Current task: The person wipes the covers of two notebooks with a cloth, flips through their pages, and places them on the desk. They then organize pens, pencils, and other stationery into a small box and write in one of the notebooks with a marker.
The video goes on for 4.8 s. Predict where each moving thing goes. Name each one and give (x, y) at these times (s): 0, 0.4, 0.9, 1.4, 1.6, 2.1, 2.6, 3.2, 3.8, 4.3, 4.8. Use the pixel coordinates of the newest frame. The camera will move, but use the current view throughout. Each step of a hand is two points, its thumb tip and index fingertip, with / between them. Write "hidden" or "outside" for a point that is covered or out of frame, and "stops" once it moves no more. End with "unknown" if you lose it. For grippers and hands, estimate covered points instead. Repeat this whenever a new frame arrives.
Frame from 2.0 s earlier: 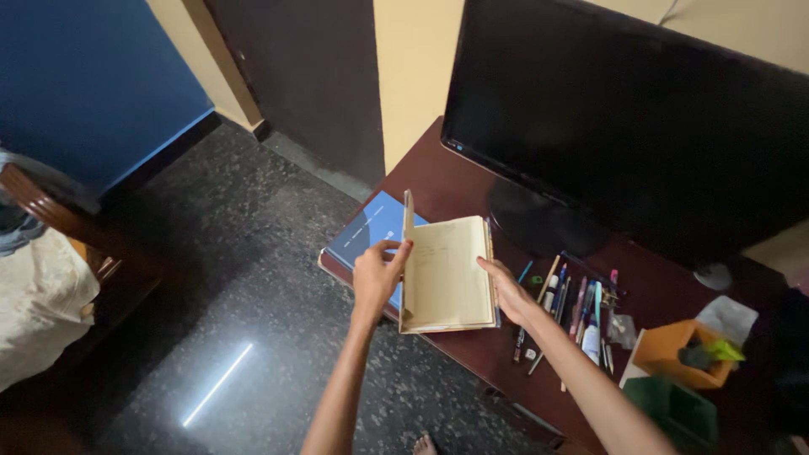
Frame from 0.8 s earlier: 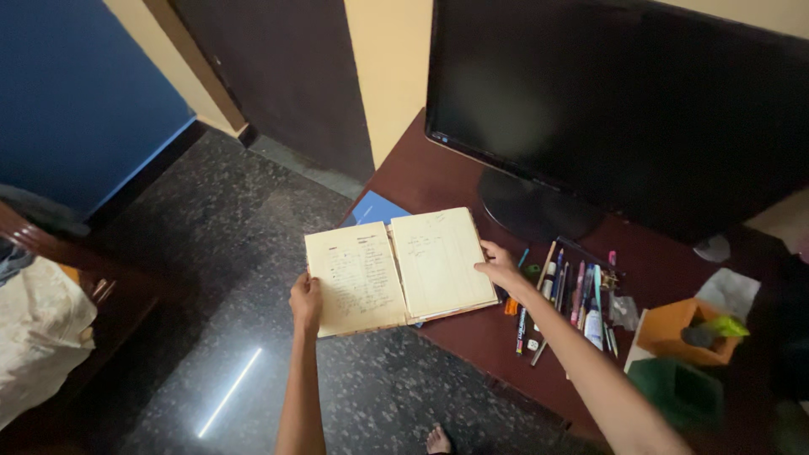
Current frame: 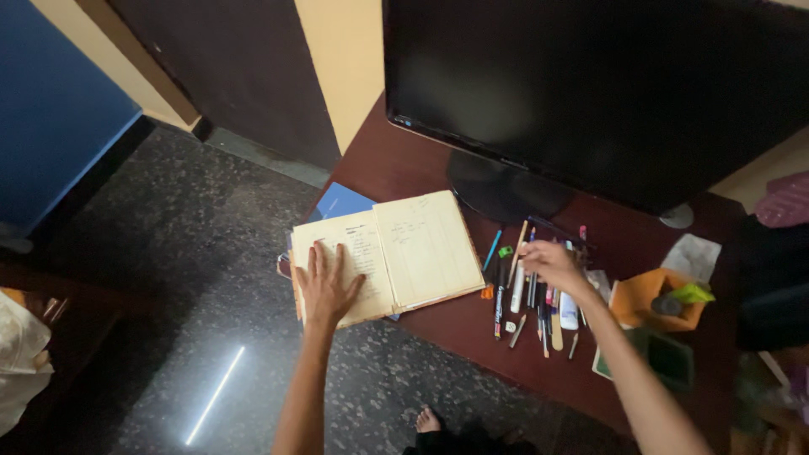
white marker: (517, 287) (517, 287) (550, 263) (571, 287) (559, 291) (538, 312) (523, 279) (508, 280) (516, 254) (436, 210) (439, 204)
left hand: (363, 275)/(338, 243) (383, 269)/(370, 238) (446, 285)/(452, 265) (497, 278)/(497, 266) (495, 287)/(492, 279) (489, 289)/(491, 285) (486, 283)/(490, 279) (483, 276)/(492, 281) (439, 277)/(421, 254) (436, 277)/(412, 239) (437, 277)/(413, 239)
right hand: (528, 266)/(522, 257) (560, 281)/(559, 278) (529, 269)/(537, 273) (524, 268)/(510, 264) (511, 262)/(498, 272) (492, 269)/(481, 286) (479, 254)/(483, 271) (479, 258)/(480, 273) (498, 235)/(496, 246) (444, 210)/(439, 203) (446, 210)/(445, 202)

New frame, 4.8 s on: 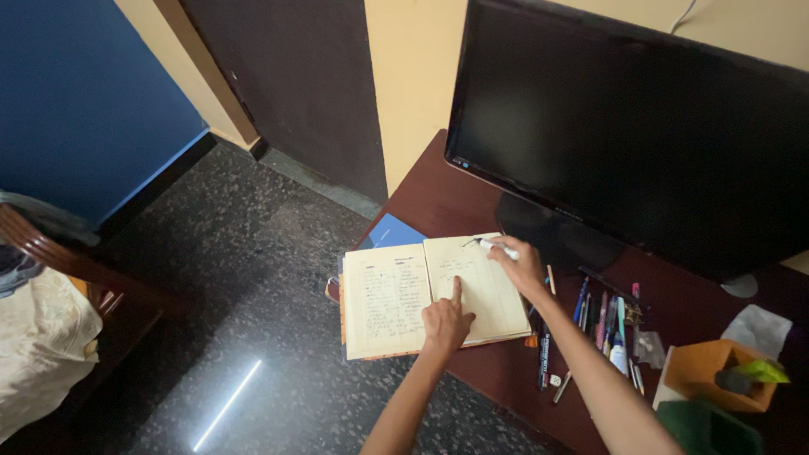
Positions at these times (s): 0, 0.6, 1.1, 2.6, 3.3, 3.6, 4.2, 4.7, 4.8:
white marker: (498, 248) (497, 250) (498, 251) (579, 297) (593, 372) (570, 411) (569, 400) (665, 368) (719, 361)
left hand: (474, 318)/(453, 276) (474, 318)/(453, 276) (473, 317)/(452, 276) (512, 319)/(490, 252) (567, 355)/(574, 309) (569, 375)/(582, 378) (575, 387)/(584, 380) (527, 317)/(539, 315) (500, 313)/(507, 306)
right hand: (490, 252)/(489, 244) (492, 251)/(488, 245) (491, 256)/(488, 249) (582, 295)/(567, 295) (582, 384)/(569, 361) (569, 421)/(560, 399) (564, 411)/(560, 394) (670, 371)/(664, 356) (735, 371)/(738, 338)

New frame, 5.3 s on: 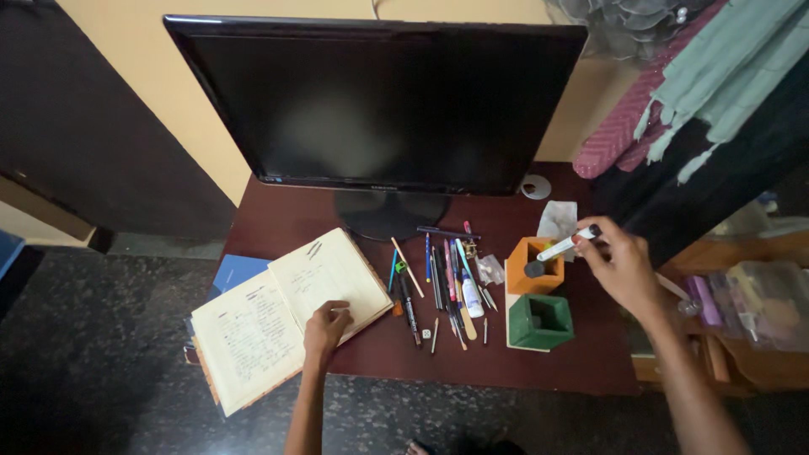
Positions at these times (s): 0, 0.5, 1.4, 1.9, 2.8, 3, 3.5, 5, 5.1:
white marker: (566, 244) (539, 252) (523, 255) stops
black marker: (410, 311) (410, 311) (402, 310) (347, 300) (344, 291) (355, 291) (327, 276) (290, 301) (299, 295)
black marker cap: hidden hidden hidden hidden (307, 294) (311, 321) hidden hidden hidden
left hand: (346, 311)/(344, 306) (346, 308)/(347, 306) (350, 309)/(351, 305) (360, 290)/(359, 282) (298, 292)/(307, 291) (301, 304)/(312, 316) (327, 313)/(303, 297) (328, 314)/(291, 294) (329, 315)/(289, 294)
right hand: (577, 241)/(579, 227) (534, 251)/(532, 242) (406, 297)/(420, 298) (373, 300)/(368, 287) (359, 292)/(361, 255) (374, 271)/(374, 244) (355, 257)/(339, 263) (310, 294)/(315, 290) (317, 287)/(323, 284)

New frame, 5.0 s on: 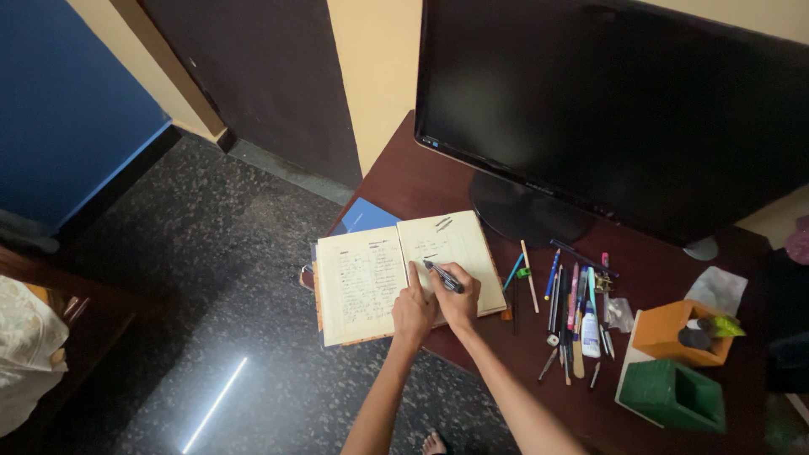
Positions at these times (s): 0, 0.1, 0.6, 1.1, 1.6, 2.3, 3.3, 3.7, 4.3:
black marker: (445, 277) (454, 274) (462, 272) (530, 279) (546, 317) (489, 366) (546, 323) (620, 320) (605, 315)
black marker cap: hidden hidden hidden (440, 298) (463, 361) (457, 363) (485, 304) (515, 267) (561, 276)
left hand: (434, 296)/(406, 263) (435, 297)/(405, 262) (435, 297)/(405, 263) (429, 282)/(429, 275) (439, 334)/(428, 314) (430, 343)/(452, 348) (485, 305)/(490, 295) (513, 270)/(513, 249) (558, 269)/(560, 240)
right hand: (434, 272)/(439, 270) (442, 267)/(447, 267) (449, 266)/(452, 265) (533, 279)/(527, 270) (543, 320)/(531, 308) (479, 376)/(477, 361) (534, 318)/(526, 303) (625, 324)/(610, 303) (607, 338)/(611, 298)

